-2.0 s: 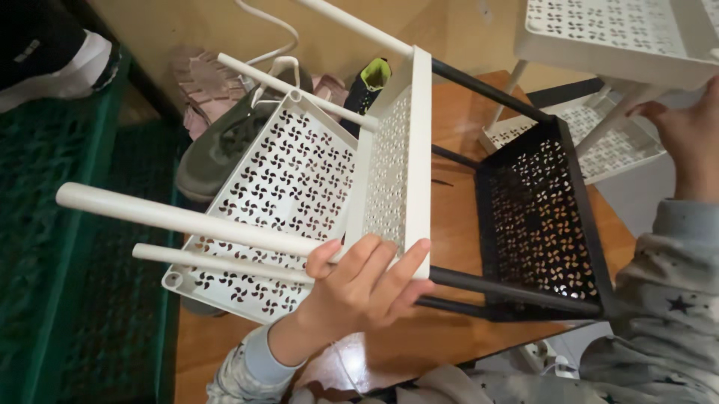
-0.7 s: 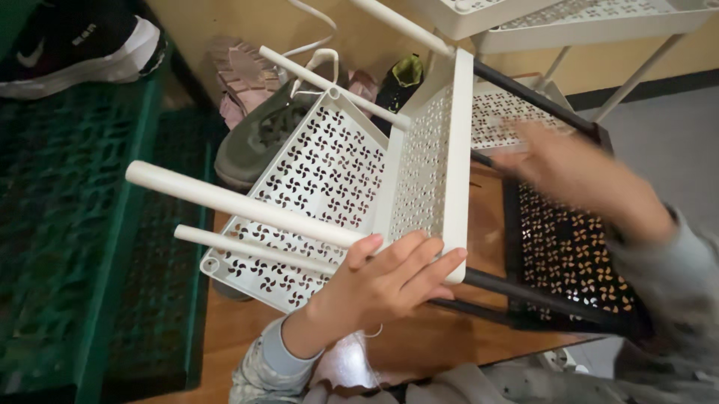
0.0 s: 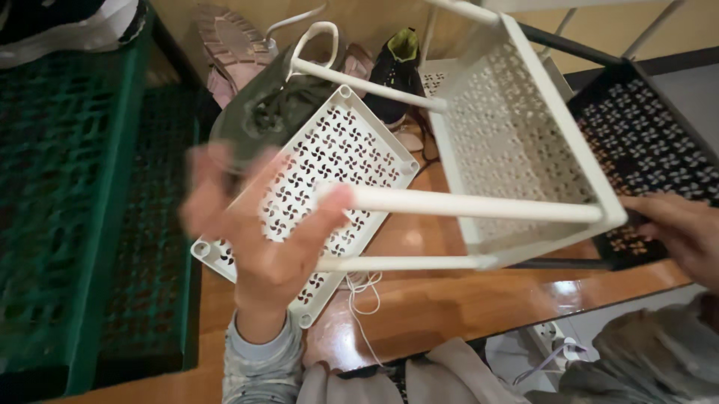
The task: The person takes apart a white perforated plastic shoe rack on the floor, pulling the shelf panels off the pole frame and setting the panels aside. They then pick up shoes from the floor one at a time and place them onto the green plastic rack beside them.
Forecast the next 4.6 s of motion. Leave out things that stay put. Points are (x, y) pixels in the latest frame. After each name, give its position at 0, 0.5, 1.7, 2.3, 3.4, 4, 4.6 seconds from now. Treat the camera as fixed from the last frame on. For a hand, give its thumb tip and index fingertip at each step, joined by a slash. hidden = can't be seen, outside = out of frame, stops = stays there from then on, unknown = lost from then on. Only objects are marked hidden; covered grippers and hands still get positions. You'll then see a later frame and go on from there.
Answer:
white and black pole rack frame: (519, 146) (560, 154) (572, 168) (571, 157) (546, 140) (544, 134) (551, 173)
white perforated shelf tray: (312, 196) (312, 196) (312, 196) (312, 196) (312, 196) (321, 198) (330, 195)
left hand: (355, 216)/(354, 190) (443, 290)/(466, 268) (386, 282)/(380, 261) (441, 294)/(444, 285) (347, 230)/(323, 189) (377, 245)/(370, 238) (323, 168)/(340, 158)
right hand: (652, 226)/(621, 203) (641, 221)/(641, 191) (650, 218)/(659, 224) (665, 228)/(641, 218) (437, 113)/(426, 78) (440, 118)/(428, 75) (490, 205)/(486, 164)

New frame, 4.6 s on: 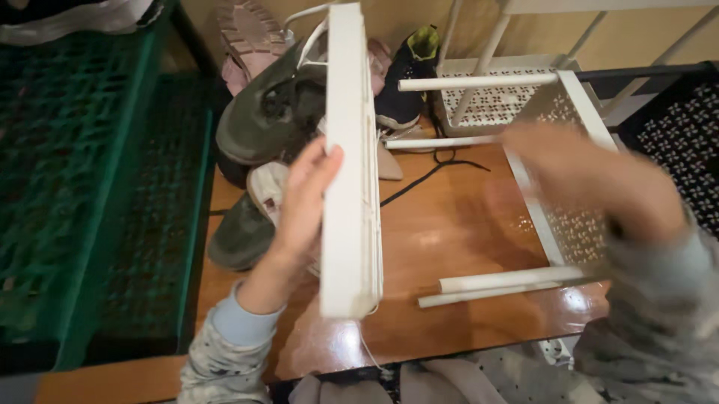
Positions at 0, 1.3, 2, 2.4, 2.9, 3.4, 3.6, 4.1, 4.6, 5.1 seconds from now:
white and black pole rack frame: (567, 168) (607, 174) (601, 183) (605, 188) (610, 184) (615, 188) (611, 184) (605, 185) stops
white perforated shelf tray: (351, 163) (419, 190) (423, 187) (425, 190) (396, 183) (346, 164) (375, 172) (386, 162) (393, 168) (415, 169)
left hand: (338, 148)/(355, 139) (387, 204)/(405, 191) (414, 326)/(415, 296) (416, 327)/(422, 298) (403, 314)/(395, 302) (371, 293)/(368, 265) (410, 316)/(406, 279) (410, 292)/(413, 284) (412, 291)/(417, 285) (408, 296)/(418, 280)
right hand: (502, 199)/(501, 157) (419, 306)/(420, 261) (421, 308)/(419, 278) (431, 313)/(427, 295) (424, 279)/(427, 259) (456, 270)/(459, 272) (451, 253)/(455, 237) (430, 303)/(432, 270) (424, 293)/(427, 274) (433, 296)/(431, 277)

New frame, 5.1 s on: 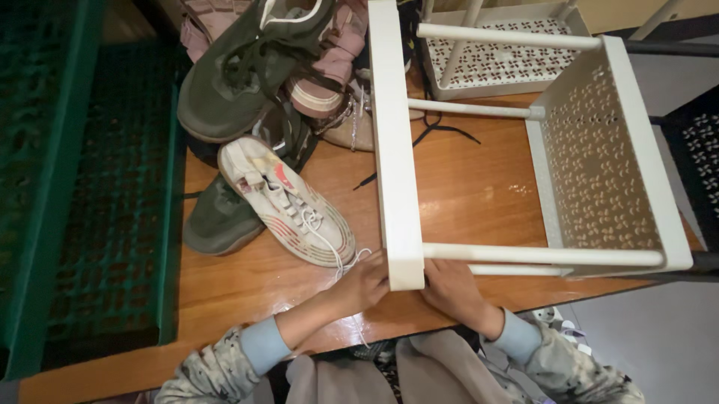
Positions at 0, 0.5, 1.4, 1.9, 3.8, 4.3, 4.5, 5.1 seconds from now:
white and black pole rack frame: (604, 160) (608, 159) (608, 157) (615, 149) (584, 157) (584, 157) (584, 157) (591, 155)
white perforated shelf tray: (395, 146) (390, 139) (410, 128) (410, 128) (184, 94) (192, 97) stops
second white perforated shelf tray: hidden hidden hidden hidden hidden (440, 73) (428, 95) (389, 122)
left hand: (393, 280)/(404, 264) (390, 277)/(400, 266) (598, 319)/(590, 300) (618, 269)/(620, 249) (222, 209)/(227, 172) (374, 228)/(341, 172) (385, 241)/(381, 202) (383, 261)/(381, 241)
right hand: (420, 278)/(418, 259) (410, 276)/(419, 260) outside/(714, 203) outside/(710, 209) unknown

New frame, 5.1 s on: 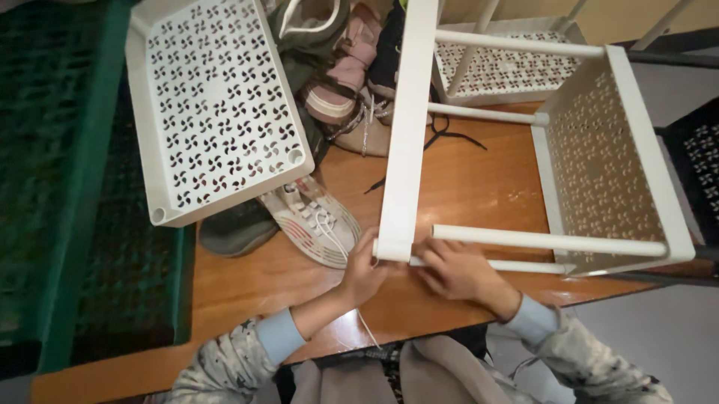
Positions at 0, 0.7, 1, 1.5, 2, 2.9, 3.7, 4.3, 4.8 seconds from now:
white and black pole rack frame: (607, 165) (607, 162) (610, 163) (617, 160) (621, 159) (618, 172) (610, 175) (604, 185) (607, 180)
second white perforated shelf tray: (409, 129) (404, 133) (418, 133) (431, 118) (435, 119) (434, 129) (439, 151) (442, 229) (444, 231)
left hand: (398, 264)/(397, 244) (402, 258)/(403, 254) (411, 255)/(410, 249) (413, 262)/(408, 223) (433, 251)/(444, 217) (428, 243)/(438, 222) (406, 241)/(425, 211) (396, 144)/(384, 117) (413, 111)/(422, 89)
right hand: (425, 274)/(421, 256) (416, 261)/(418, 244) (417, 262)/(415, 244) (439, 253)/(452, 222) (438, 252)/(461, 229) (448, 252)/(454, 199) (490, 54)/(479, 34) (442, 103)/(440, 84) (441, 96)/(443, 79)

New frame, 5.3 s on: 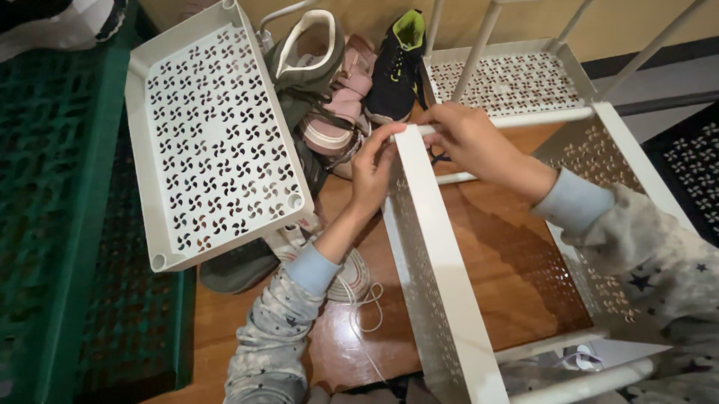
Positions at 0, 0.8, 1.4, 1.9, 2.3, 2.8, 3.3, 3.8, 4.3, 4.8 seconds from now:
white and black pole rack frame: (601, 208) (605, 218) (631, 227) (638, 235) (643, 251) (638, 255) (649, 259) (633, 239) (663, 220) (638, 237)
second white perforated shelf tray: (440, 269) (452, 268) (445, 254) (446, 256) (443, 260) (442, 261) (451, 260) (447, 253) (481, 196) (458, 195)
left hand: (395, 144)/(400, 129) (415, 204)/(405, 167) (463, 362)/(498, 338) outside/(508, 379) outside/(515, 390) outside/(509, 386) outside/(453, 348) (459, 402)/(451, 348) (464, 329)/(468, 283) (416, 308)/(422, 290)
right hand: (425, 141)/(423, 123) (444, 135)/(423, 116) outside/(513, 346) outside/(515, 366) outside/(524, 381) outside/(534, 372) (521, 375)/(567, 364) (469, 373)/(461, 354) (477, 314)/(475, 308) (423, 307)/(429, 292)

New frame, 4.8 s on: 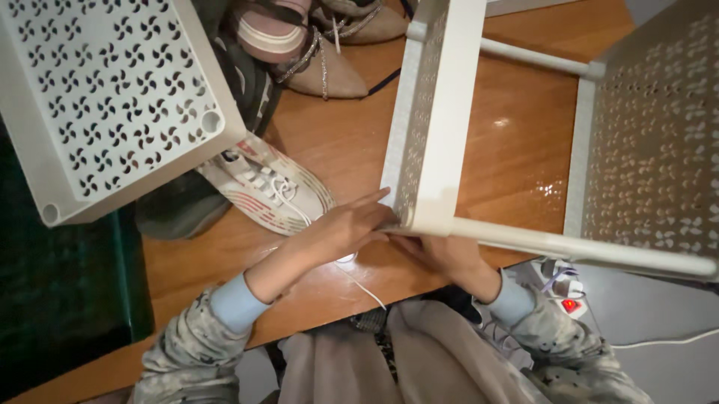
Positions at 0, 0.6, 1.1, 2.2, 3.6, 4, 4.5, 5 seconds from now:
white and black pole rack frame: (652, 151) (652, 156) (650, 166) (651, 152) (645, 151) (642, 135) (644, 120) (647, 126)
second white perforated shelf tray: (435, 107) (437, 118) (443, 111) (416, 116) (405, 150) (406, 110) (417, 98) (429, 96)
left hand: (384, 241)/(390, 221) (374, 240)/(387, 234) (375, 236)/(385, 228) (367, 259)/(377, 249) (387, 75)/(387, 69) (397, 96)/(409, 74) (366, 238)/(383, 219) (365, 230)/(390, 216)
right hand: (391, 239)/(398, 223) (419, 262)/(407, 251) (408, 243)/(397, 234) (433, 149)/(433, 134) (423, 61)/(426, 50) (423, 47)/(429, 33) (429, 215)/(422, 195) (418, 235)/(411, 221)

